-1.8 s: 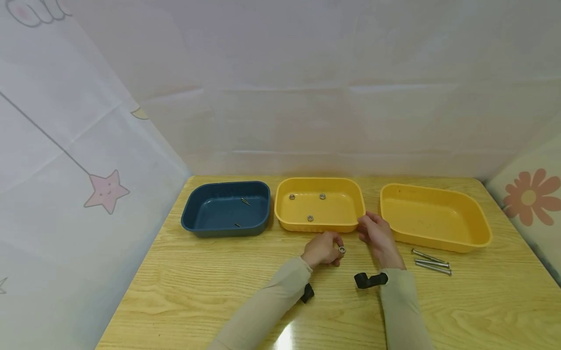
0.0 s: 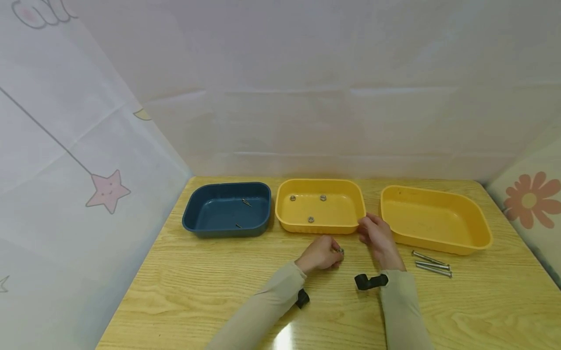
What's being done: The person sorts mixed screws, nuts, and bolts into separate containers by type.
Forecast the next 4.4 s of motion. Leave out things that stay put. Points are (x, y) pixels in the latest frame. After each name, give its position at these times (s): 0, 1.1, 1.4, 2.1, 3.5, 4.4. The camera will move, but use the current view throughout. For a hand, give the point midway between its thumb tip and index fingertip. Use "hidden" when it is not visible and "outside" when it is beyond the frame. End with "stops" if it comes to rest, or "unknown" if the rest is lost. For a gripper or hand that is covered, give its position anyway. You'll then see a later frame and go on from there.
silver hex nut: (340, 251) (337, 239) (337, 233) (335, 224) stops
left hand: (335, 256) (330, 241) (331, 235) (330, 227) (329, 222) (329, 222)

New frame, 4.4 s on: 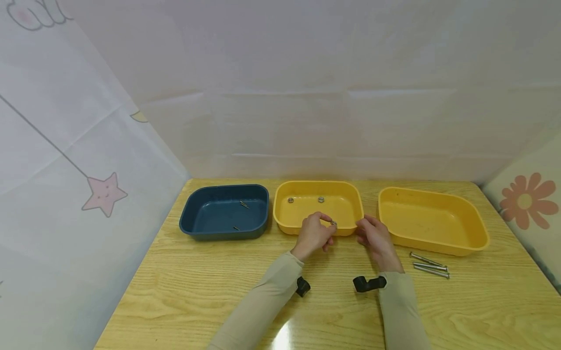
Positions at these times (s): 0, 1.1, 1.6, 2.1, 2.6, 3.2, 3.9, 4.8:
left hand: (327, 224) (325, 224) (326, 228) (326, 227) (336, 228) (366, 234) (373, 228) (380, 225)
right hand: (352, 218) (351, 218) (351, 218) (349, 218) (356, 221) (387, 230) (430, 246) (439, 272)

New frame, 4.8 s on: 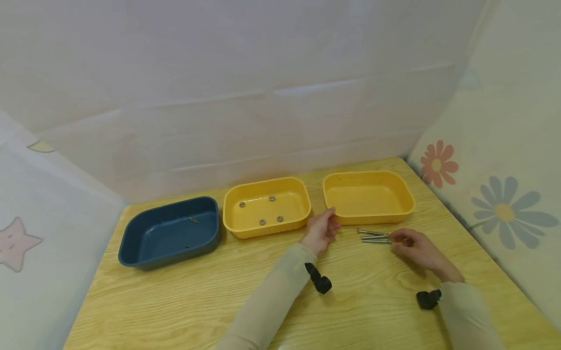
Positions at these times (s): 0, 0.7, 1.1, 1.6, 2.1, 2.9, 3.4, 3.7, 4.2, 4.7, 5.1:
long silver bolt: (377, 242) (378, 242) (379, 242) (379, 241) (380, 245) (382, 247) (389, 245) (391, 238) (389, 226) (384, 213) (372, 210)
right hand: (383, 242) (381, 244) (381, 246) (382, 247) (382, 249) (384, 250) (392, 247) (395, 241) (394, 229) (387, 218) (375, 214)

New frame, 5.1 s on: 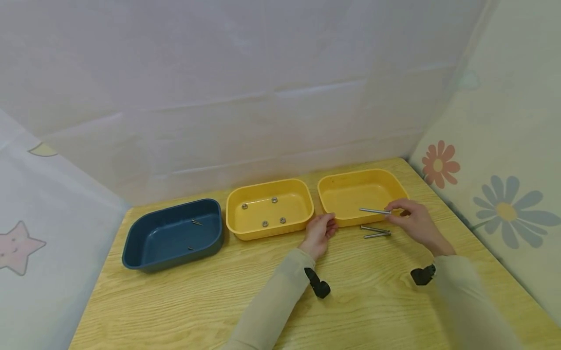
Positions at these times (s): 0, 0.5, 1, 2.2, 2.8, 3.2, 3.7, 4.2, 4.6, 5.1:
long silver bolt: (375, 211) (365, 211) (362, 213) (331, 212) stops
right hand: (378, 215) (367, 214) (363, 215) (369, 205) (382, 205) (390, 209) (389, 220) (382, 230) (380, 233) (382, 239)

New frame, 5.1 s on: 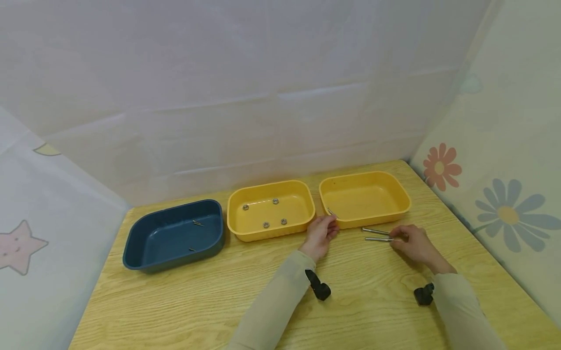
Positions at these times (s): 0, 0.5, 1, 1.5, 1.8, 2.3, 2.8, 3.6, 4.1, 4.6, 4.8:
long silver bolt: (379, 240) (379, 245) (379, 245) (379, 248) (379, 248) (378, 246) (379, 243) (380, 232) (378, 225) (376, 218) (376, 216)
right hand: (383, 241) (382, 252) (384, 253) (383, 254) (383, 253) (382, 249) (382, 247) (383, 237) (381, 231) (380, 225) (378, 223)

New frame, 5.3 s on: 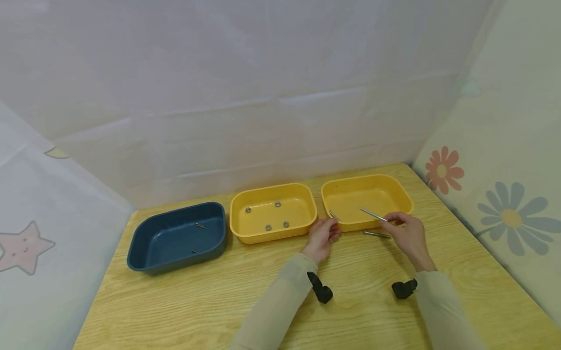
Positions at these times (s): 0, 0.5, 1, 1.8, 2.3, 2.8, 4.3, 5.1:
long silver bolt: (374, 215) (371, 211) (370, 211) (381, 215) (365, 213) (349, 211) stops
right hand: (376, 221) (372, 217) (373, 216) (371, 213) (376, 211) (382, 212) (391, 222) (378, 237)

